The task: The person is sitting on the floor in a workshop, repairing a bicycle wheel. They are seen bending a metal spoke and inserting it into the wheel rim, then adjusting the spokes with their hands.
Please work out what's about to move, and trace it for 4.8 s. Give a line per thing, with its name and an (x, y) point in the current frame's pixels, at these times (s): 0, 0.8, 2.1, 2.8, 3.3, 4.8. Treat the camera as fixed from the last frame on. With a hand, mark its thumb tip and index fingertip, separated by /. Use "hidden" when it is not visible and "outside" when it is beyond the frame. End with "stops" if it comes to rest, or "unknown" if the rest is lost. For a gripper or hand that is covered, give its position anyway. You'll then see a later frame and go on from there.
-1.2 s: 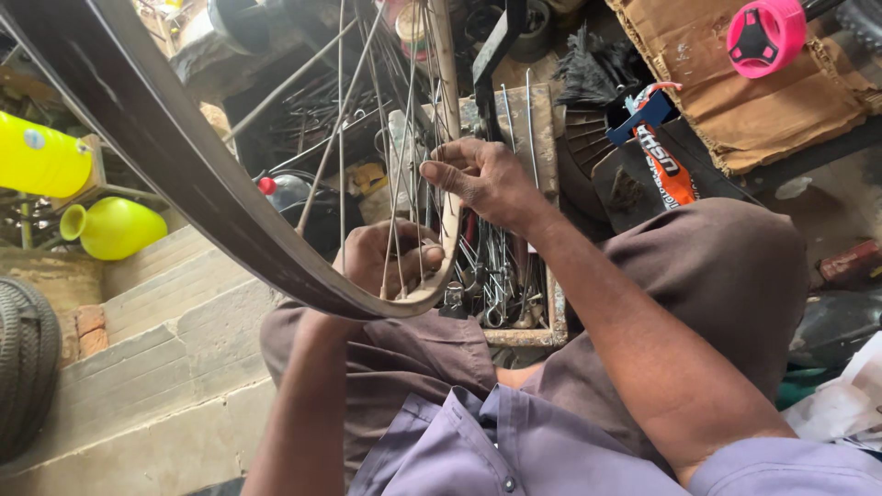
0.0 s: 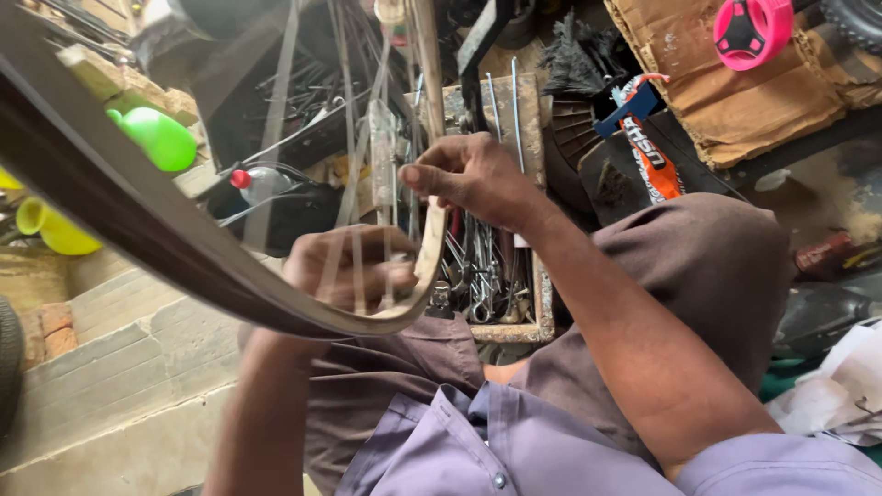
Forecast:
metal spoked bicycle wheel: (207, 255) (224, 230) (235, 221) (240, 203) (252, 187) (178, 178)
small round metal spoke wrench: hidden (420, 253) (451, 183) (426, 225) (415, 247) (409, 239)
left hand: (398, 270)/(406, 247) (365, 209)/(378, 183) (371, 211)/(402, 203) (374, 206)/(404, 205) (351, 215)/(359, 180) (186, 300)/(260, 143)
right hand: (408, 178)/(421, 179) (416, 232)/(402, 235) (451, 179)/(450, 166) (434, 233)/(422, 216) (412, 254)/(408, 246) (418, 240)/(407, 233)

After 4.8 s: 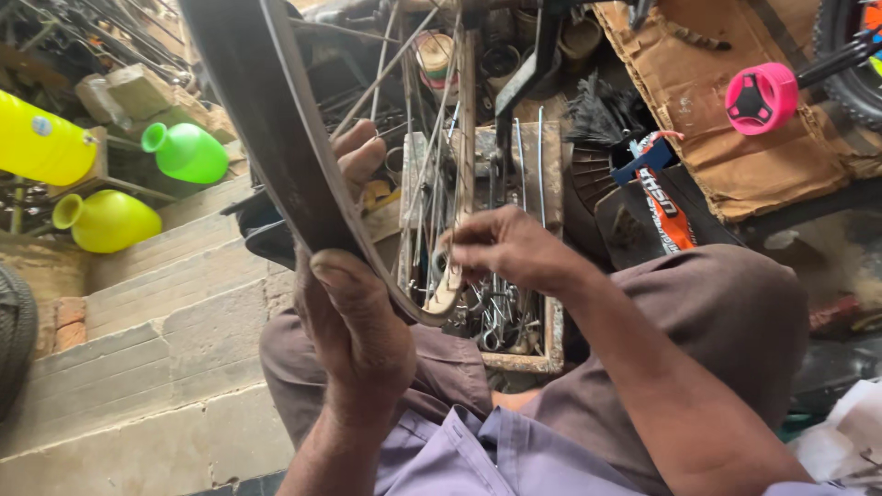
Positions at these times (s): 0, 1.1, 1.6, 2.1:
metal spoked bicycle wheel: (310, 172) (284, 40) (279, 44) (287, 59)
left hand: (320, 276)/(365, 150) (259, 148)/(364, 103) (302, 225)/(350, 139) (306, 216)/(357, 133)
right hand: (452, 258)/(440, 250) (446, 277)/(445, 263) (472, 269)/(478, 263) (455, 248)/(462, 225)

